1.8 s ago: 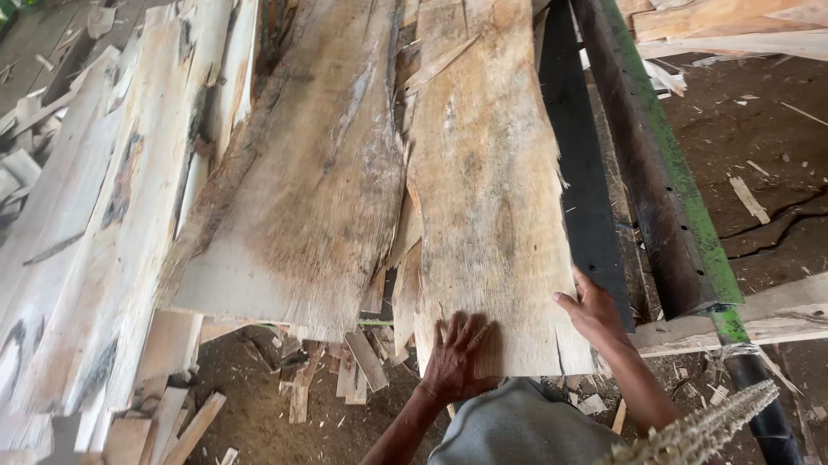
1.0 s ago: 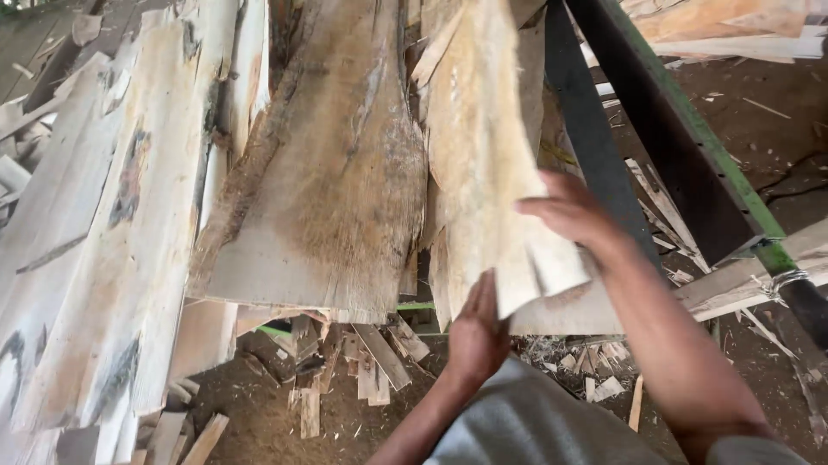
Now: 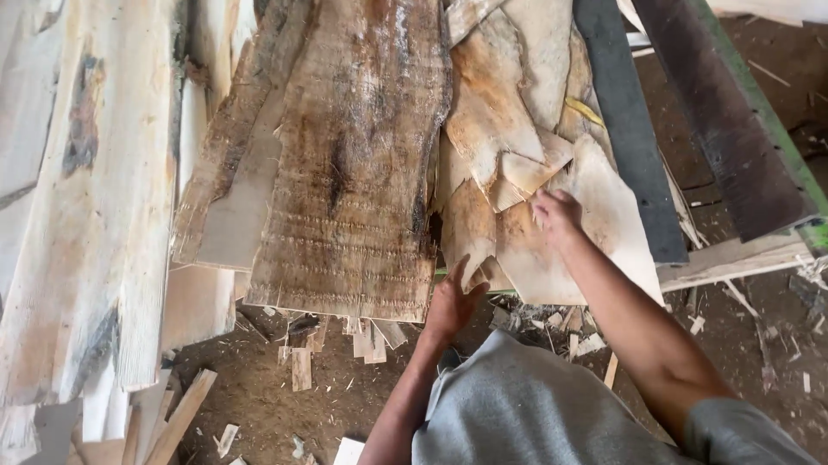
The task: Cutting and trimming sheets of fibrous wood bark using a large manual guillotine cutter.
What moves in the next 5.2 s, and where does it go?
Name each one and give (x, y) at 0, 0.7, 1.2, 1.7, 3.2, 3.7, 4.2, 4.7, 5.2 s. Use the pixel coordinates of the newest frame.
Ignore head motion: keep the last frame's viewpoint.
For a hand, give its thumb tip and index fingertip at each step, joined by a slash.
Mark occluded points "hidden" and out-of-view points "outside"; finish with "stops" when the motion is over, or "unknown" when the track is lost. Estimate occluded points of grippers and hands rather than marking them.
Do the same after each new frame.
orange-stained bark sheet with forked end: (492, 116) (488, 88) (486, 44) (494, 45) hidden hidden (561, 7) (544, 40) (527, 14)
long narrow bent bark strip: (472, 15) (472, 15) (472, 15) (472, 15) (534, 22) outside (368, 47) (425, 79) (446, 86)
left hand: (486, 285)/(466, 255) (479, 171)/(478, 180) (483, 147)/(491, 157) (459, 160)/(467, 166) (488, 94)/(481, 90) (421, 6)/(429, 17) (382, 69)/(389, 80) (524, 159)/(517, 163) (531, 165)/(523, 161)
right hand: (540, 191)/(550, 188) (544, 166)/(551, 176) (550, 155)/(556, 159) (543, 169)/(539, 161) unknown

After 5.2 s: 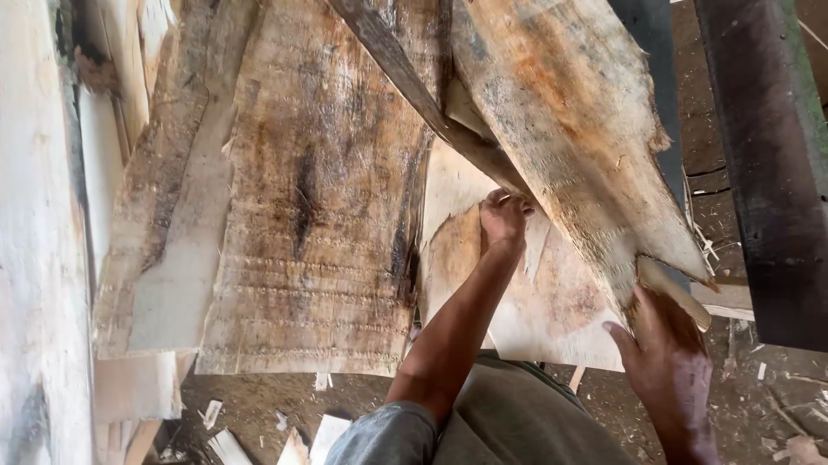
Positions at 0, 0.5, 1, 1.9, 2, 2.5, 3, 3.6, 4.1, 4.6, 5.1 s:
orange-stained bark sheet with forked end: (569, 129) (605, 169) (560, 157) (566, 136) (558, 124) (564, 155) (667, 143) (356, 167) (355, 186) stops
long narrow bent bark strip: (420, 97) (409, 166) (377, 187) (41, 204) (22, 231) outside stops
pale bark sheet with a dark knot: (453, 181) (453, 181) (453, 181) (453, 181) (453, 181) (453, 181) (453, 181) (453, 181) (534, 68) (535, 65) (529, 55)
left hand: (520, 199)/(512, 191) (455, 237)/(429, 219) (447, 255)/(417, 222) outside (200, 281)/(189, 258) (539, 245)/(524, 221) (620, 298)/(637, 257) (306, 250)/(285, 214) (472, 325)/(463, 295) (515, 309)/(499, 258) (493, 286)/(480, 245)
right hand: (607, 322)/(646, 292) (722, 276)/(721, 273) (626, 335)/(641, 305) (569, 323)/(598, 283) (571, 312)/(604, 268) (586, 347)/(603, 302) (597, 380)/(607, 327) (507, 276)/(503, 249) (551, 179)/(581, 177) (553, 152)/(560, 148) (543, 149)/(544, 145)

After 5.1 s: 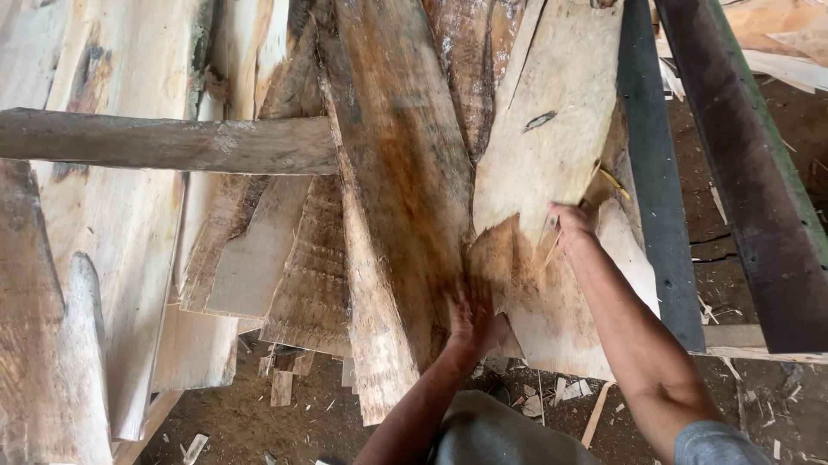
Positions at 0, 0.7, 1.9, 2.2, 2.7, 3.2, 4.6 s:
pale bark sheet with a dark knot: (543, 129) (595, 145) (337, 183) (396, 173) stops
wide notched bark sheet with round brown stain: (543, 284) (543, 284) (570, 260) (576, 252) (634, 281) (376, 229) (253, 208)
large tan bark sheet with split end: hidden hidden hidden hidden hidden (618, 252) (585, 196)
left hand: (494, 318)/(486, 277) (488, 212)/(523, 214) (442, 325)/(438, 282) (520, 378)/(514, 310) (544, 346)/(549, 302) (403, 301)/(362, 254) (523, 326)/(527, 297)
right hand: (548, 206)/(550, 204) (640, 219)/(642, 220) (624, 342)/(672, 330) (638, 338)/(679, 314) (692, 371)/(724, 367) (382, 356)/(389, 306) (622, 306)/(653, 309)

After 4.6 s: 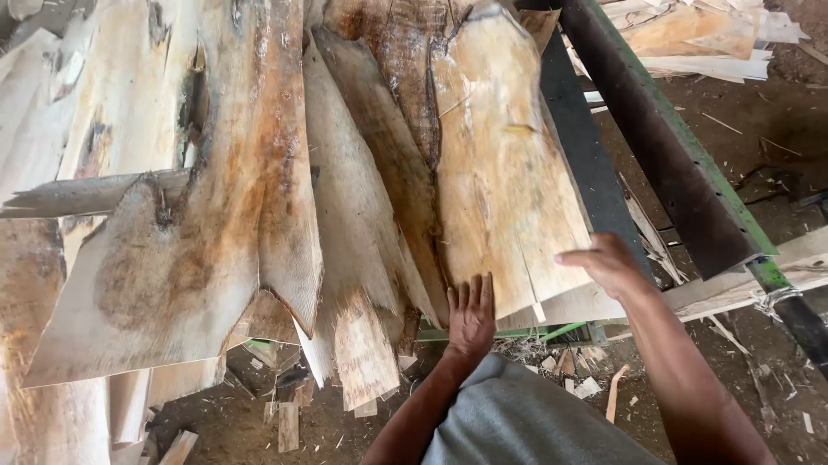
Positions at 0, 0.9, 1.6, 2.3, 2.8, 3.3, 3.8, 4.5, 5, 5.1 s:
large tan bark sheet with split end: (507, 174) (539, 160) (523, 192) (568, 222) (544, 228) (438, 211) (324, 218) (290, 243) stops
bunch of short bark offcuts: hidden hidden hidden hidden hidden hidden (467, 178) (467, 178) (452, 167) (454, 166)
left hand: (490, 303)/(486, 274) (516, 332)/(508, 266) (481, 313)/(446, 288) (496, 307)/(491, 316) (491, 300)/(499, 300) (385, 286)/(393, 289) (280, 324)/(282, 317) (381, 296)/(344, 272) (390, 279)/(347, 269) (391, 280)/(347, 270)
right hand: (562, 261)/(594, 262) (645, 271)/(639, 264) (605, 326)/(633, 302) (716, 369)/(694, 341) (633, 385)/(626, 367) (546, 344)/(541, 330) (458, 327)/(474, 302) (486, 278)/(499, 259) (471, 218)/(491, 185) (473, 218)/(494, 187)

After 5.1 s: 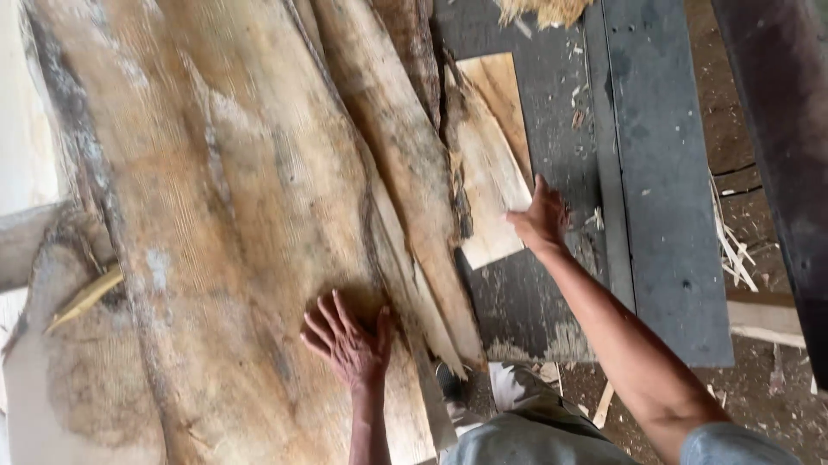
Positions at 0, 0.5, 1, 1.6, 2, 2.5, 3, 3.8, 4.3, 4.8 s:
bunch of short bark offcuts: (492, 158) (514, 130) outside outside (559, 17) (477, 206) (284, 323) outside stops
small rectangular bark piece: hidden hidden (551, 158) (551, 158) (551, 158) (551, 158) (551, 158) (551, 158) (539, 187) (480, 210)
left hand: (386, 308)/(331, 291) (436, 238)/(395, 214) (442, 246)/(398, 222) (445, 244)/(403, 218) (448, 227)/(409, 205) (450, 221)/(445, 208) (308, 412)/(302, 376) outside/(93, 464) (449, 425)/(442, 392) (466, 399)/(449, 359)
right hand: (506, 215)/(544, 174) (536, 209)/(544, 207) (587, 54)/(593, 47) (572, 21)/(578, 17) (579, 109)/(577, 77) (531, 239)/(526, 216) (376, 334)/(370, 301) (431, 365)/(438, 323) (549, 215)/(582, 179) (588, 213)/(577, 199)

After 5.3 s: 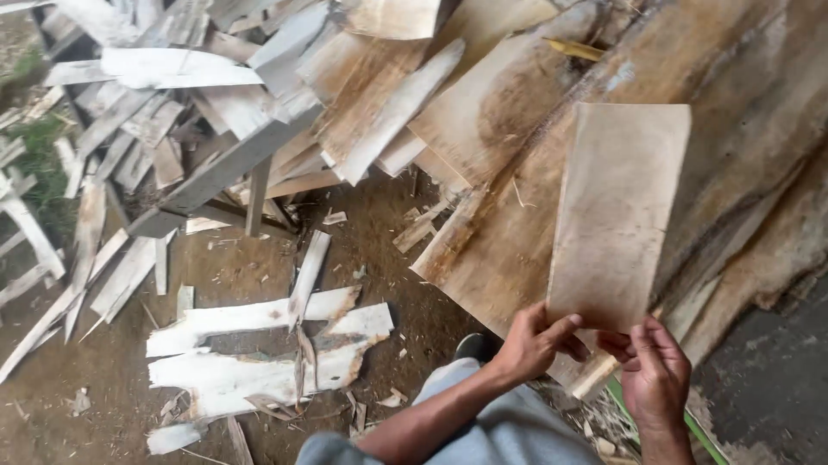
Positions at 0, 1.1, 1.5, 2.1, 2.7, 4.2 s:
large tan bark sheet with split end: (705, 116) (629, 186) (622, 178) (725, 238) (644, 199) outside
left hand: (580, 322)/(587, 320) (456, 260)/(450, 259) (470, 258)/(451, 255) (681, 389)/(666, 365) (583, 234)/(595, 192) (576, 241)/(581, 195)
right hand: (643, 333)/(636, 320) (494, 343)/(543, 326) (486, 352)/(523, 321) (570, 395)/(605, 388) (588, 394)/(605, 356) outside

